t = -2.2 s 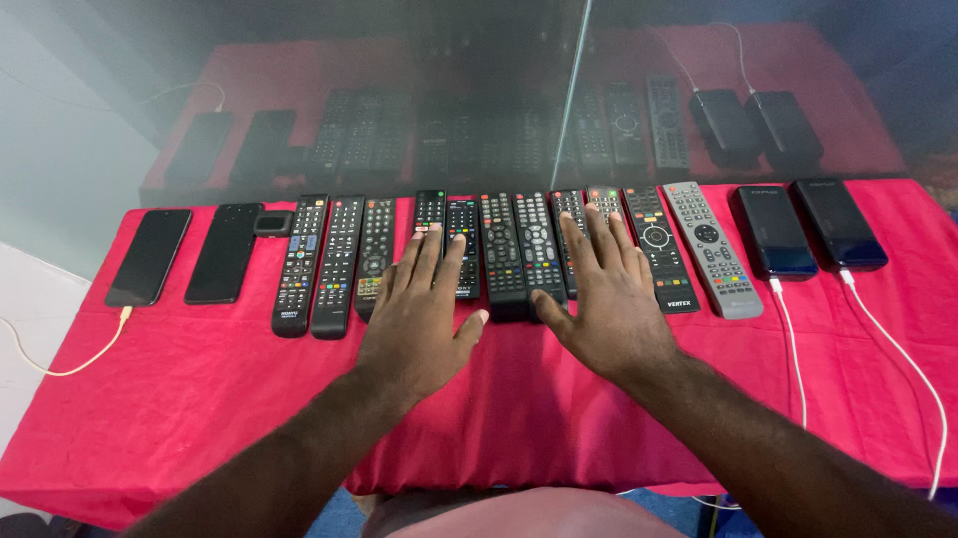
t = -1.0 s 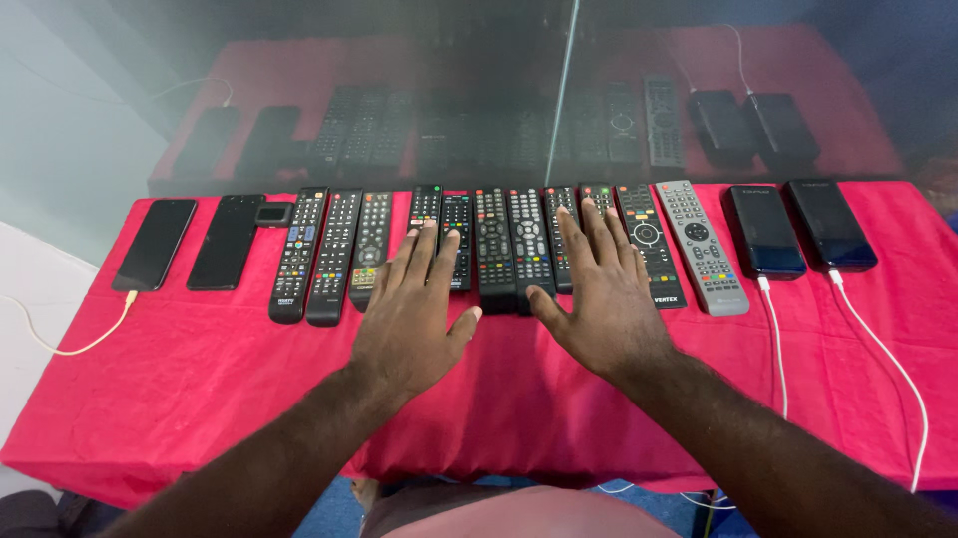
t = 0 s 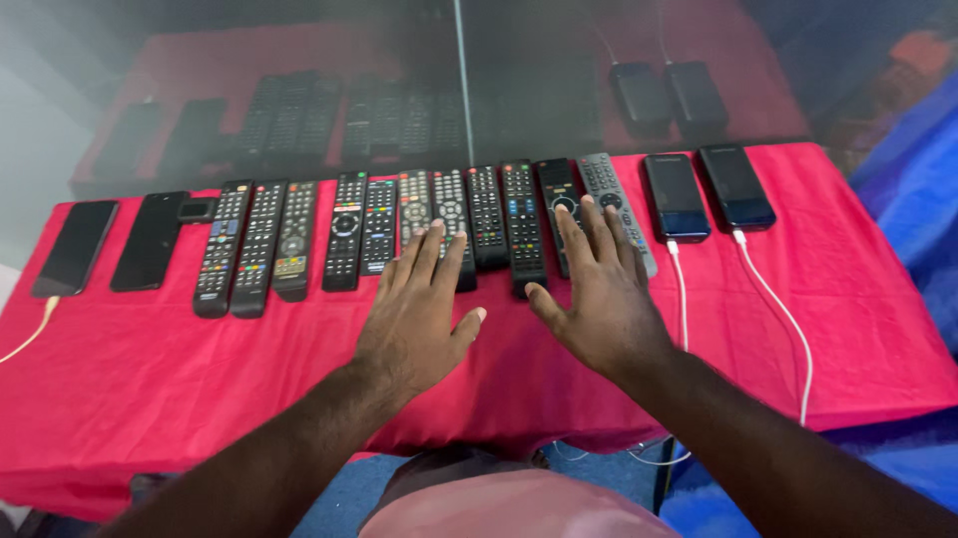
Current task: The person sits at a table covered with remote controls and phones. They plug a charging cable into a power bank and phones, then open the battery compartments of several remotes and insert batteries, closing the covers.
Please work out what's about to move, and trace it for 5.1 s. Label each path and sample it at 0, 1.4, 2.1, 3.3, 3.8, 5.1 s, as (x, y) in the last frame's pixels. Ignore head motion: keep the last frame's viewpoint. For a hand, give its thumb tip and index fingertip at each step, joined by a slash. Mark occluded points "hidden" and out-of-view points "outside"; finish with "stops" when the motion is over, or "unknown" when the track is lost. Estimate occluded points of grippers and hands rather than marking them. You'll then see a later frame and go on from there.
black power bank: (737, 187) (737, 187) (737, 187) (737, 187) (723, 189) (788, 143)
white charging cable: (793, 320) (793, 320) (793, 320) (793, 320) (793, 320) (837, 297)
left hand: (479, 312)/(452, 235) (576, 278)/(570, 199) (672, 278)/(657, 201) (710, 262)/(683, 196) (695, 269)/(668, 219) (709, 105)/(804, 125)
right hand: (531, 293)/(568, 206) (643, 275)/(711, 202) (734, 268)/(784, 196) (728, 245)/(769, 183) (703, 231)/(752, 179) (810, 177)/(861, 152)

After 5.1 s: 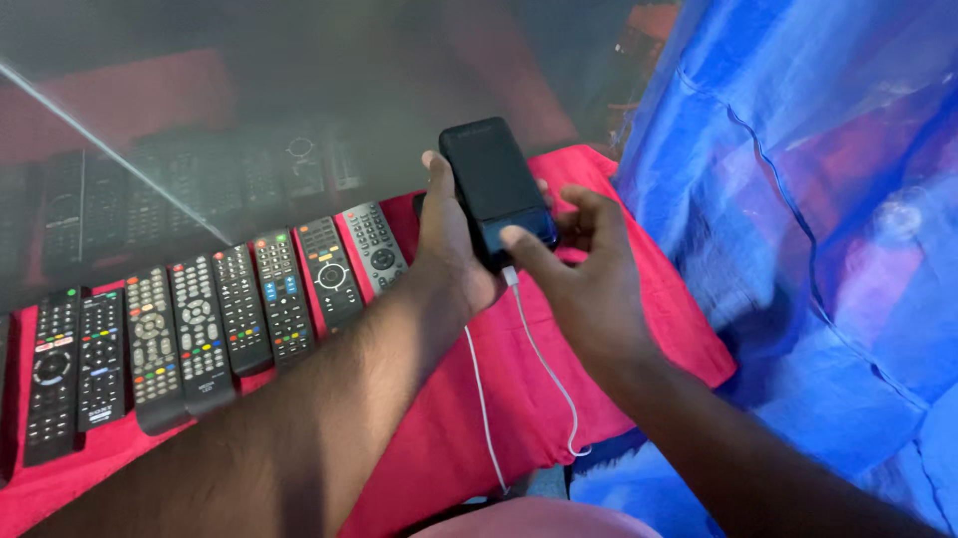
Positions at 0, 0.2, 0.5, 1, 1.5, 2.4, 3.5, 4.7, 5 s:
black power bank: (497, 188) (497, 189) (507, 206) (482, 223) (470, 209) (481, 186) (485, 198) (499, 183) (491, 177)
white charging cable: (546, 368) (533, 380) (534, 403) (509, 421) (499, 424) (502, 410) (497, 419) (492, 409) (493, 406)
left hand: (420, 153)/(519, 160) (419, 145)/(522, 156) (431, 146)/(539, 182) (408, 156)/(518, 184) (395, 146)/(517, 172) (404, 121)/(522, 147) (402, 121)/(541, 160) (427, 107)/(544, 161) (422, 111)/(538, 156)
right hand: (512, 231)/(562, 189) (538, 254)/(547, 268) (521, 301)/(515, 325) (481, 328)/(478, 338) (463, 339)/(455, 339) (477, 307)/(477, 320) (474, 309)/(469, 328) (478, 293)/(467, 315) (478, 287)/(470, 307)

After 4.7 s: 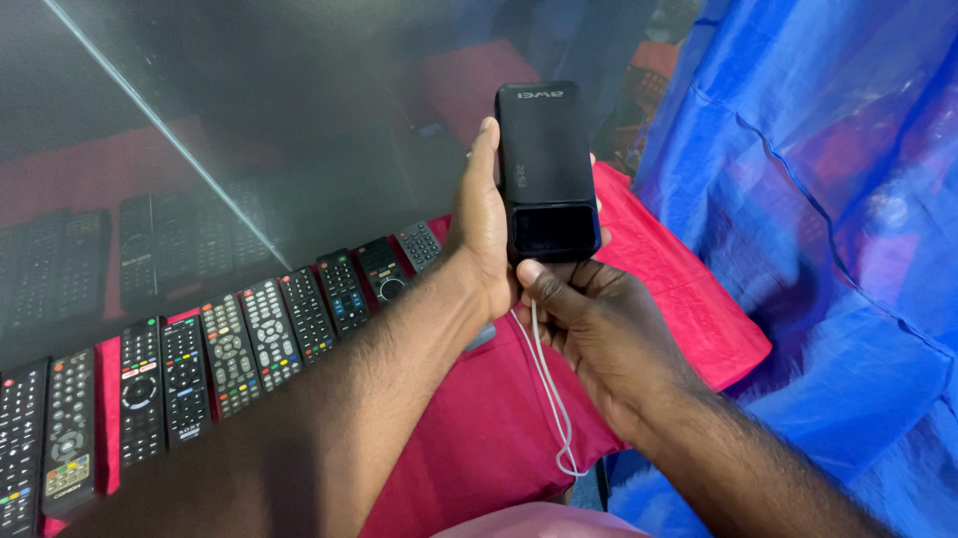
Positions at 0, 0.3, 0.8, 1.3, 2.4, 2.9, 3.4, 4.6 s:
black power bank: (546, 170) (540, 165) (535, 172) (539, 173) (529, 169) (526, 179) (531, 179) (590, 203)
white charging cable: (548, 374) (550, 369) (548, 372) (547, 378) (547, 371) (545, 373) (549, 372) (650, 327)
left hand: (482, 113)/(580, 152) (478, 116)/(575, 147) (469, 122)/(574, 147) (475, 125)/(574, 155) (465, 122)/(554, 146) (461, 133)/(559, 161) (465, 134)/(569, 163) (580, 227)/(581, 239)
right hand: (533, 266)/(524, 287) (533, 260)/(527, 279) (526, 265)/(521, 282) (531, 272)/(524, 283) (527, 273)/(518, 289) (544, 261)/(529, 269) (546, 258)/(532, 262) (614, 232)/(601, 242)

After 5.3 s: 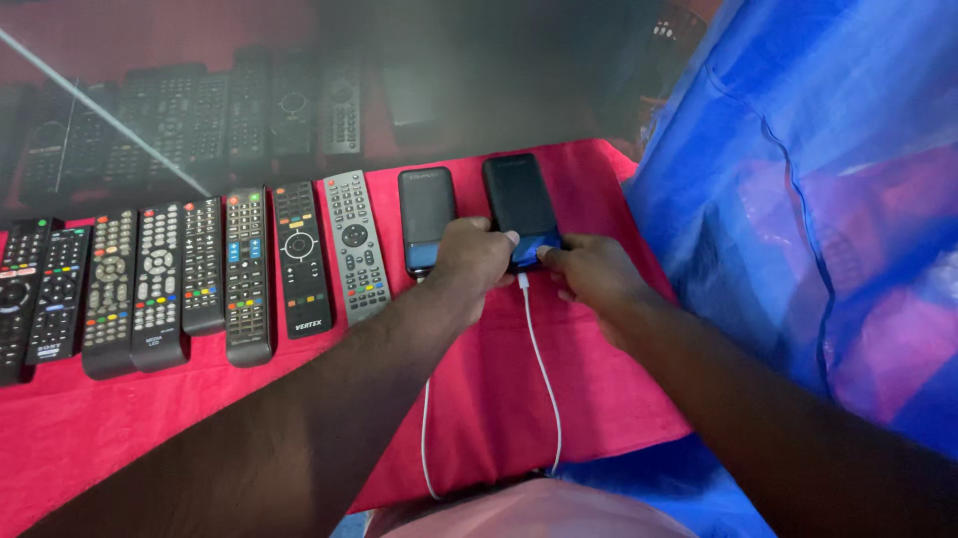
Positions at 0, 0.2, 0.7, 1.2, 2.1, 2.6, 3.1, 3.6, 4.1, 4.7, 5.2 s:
black power bank: (522, 208) (518, 204) (518, 204) (520, 203) (495, 239) stops
black power bank: (428, 218) (428, 218) (428, 218) (428, 218) (428, 218) (429, 232) (440, 236) (354, 222) (296, 227) (306, 221) (314, 214)
white charging cable: (543, 375) (540, 367) (544, 364) (554, 378) (558, 469) stops
white charging cable: (425, 414) (425, 414) (425, 414) (425, 414) (425, 414) (417, 412) (430, 407) (323, 451) (235, 515) outside outside
left hand: (513, 235)/(511, 240) (512, 233)/(508, 237) (512, 235)/(502, 239) (533, 250)/(512, 245) (438, 268)/(428, 245) (420, 268)/(411, 241) (424, 243)/(436, 259) (314, 171)/(405, 186) (236, 141)/(362, 163) (236, 115)/(388, 159) (239, 102)/(392, 148)
right hand: (543, 252)/(537, 259) (536, 249)/(538, 262) (543, 250)/(539, 256) (543, 258)/(536, 250) (446, 271)/(449, 274) (460, 248)/(463, 265) (474, 244)/(464, 256) (411, 251)/(420, 246) (350, 312)/(355, 313) (360, 334)/(365, 343) (383, 342)/(376, 334)

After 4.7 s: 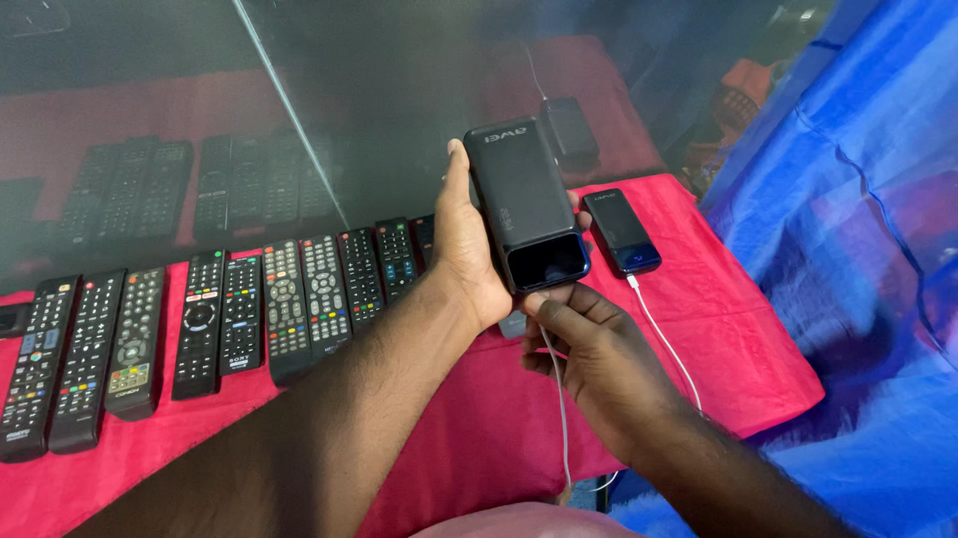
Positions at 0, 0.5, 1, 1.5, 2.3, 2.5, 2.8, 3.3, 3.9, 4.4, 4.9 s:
black power bank: (525, 206) (531, 201) (539, 201) (568, 178) (528, 205) (528, 201) (521, 196) (529, 196) (535, 195) (525, 218) (524, 234)
white charging cable: (561, 398) (563, 407) (566, 403) (568, 394) (590, 393) (591, 392) (575, 399) (565, 393) stops
left hand: (445, 142)/(552, 169) (448, 133)/(556, 161) (486, 153)/(566, 166) (533, 231)/(572, 190) (440, 145)/(574, 183) (439, 142)/(576, 184) (436, 137)/(560, 168) (444, 137)/(575, 178) (451, 133)/(579, 174) (448, 171)/(527, 181) (452, 206)/(528, 213)
right hand: (536, 302)/(536, 310) (556, 305)/(543, 304) (585, 257)/(598, 291) (621, 240)/(605, 261) (574, 269)/(590, 299) (575, 266)/(589, 301) (577, 309)/(550, 299) (556, 312)/(522, 310) (552, 311)/(522, 305) (555, 300)/(523, 305) (552, 301)/(525, 321)

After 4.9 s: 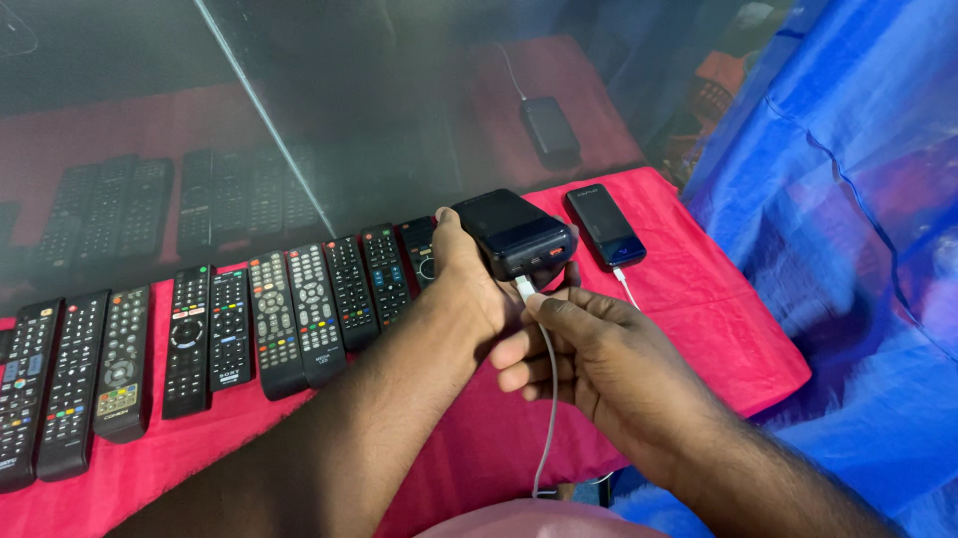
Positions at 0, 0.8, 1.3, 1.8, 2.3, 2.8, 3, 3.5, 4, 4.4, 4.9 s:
black power bank: (512, 235) (517, 226) (516, 219) (518, 225) (523, 211) (536, 201) (536, 203) (537, 201) (545, 204) (552, 211) (544, 218)
white charging cable: (554, 389) (559, 389) (560, 385) (557, 387) (559, 387) (561, 386) (562, 390) (557, 390) (565, 389) (577, 386) (566, 378)
left hand: (439, 210)/(515, 214) (445, 191)/(521, 201) (442, 183)/(521, 201) (443, 185)/(521, 201) (447, 160)/(529, 185) (457, 139)/(566, 172) (457, 140)/(564, 170) (460, 136)/(567, 165) (471, 143)/(569, 175) (482, 157)/(574, 180) (509, 188)/(537, 212)
right hand: (542, 300)/(516, 322) (549, 293)/(519, 319) (550, 291)/(521, 312) (543, 285)/(519, 316) (547, 293)/(519, 318) (550, 298)/(525, 323) (545, 304)/(522, 324) (549, 307)/(527, 321) (589, 279)/(556, 284) (605, 261)/(573, 270) (587, 259)/(570, 267)

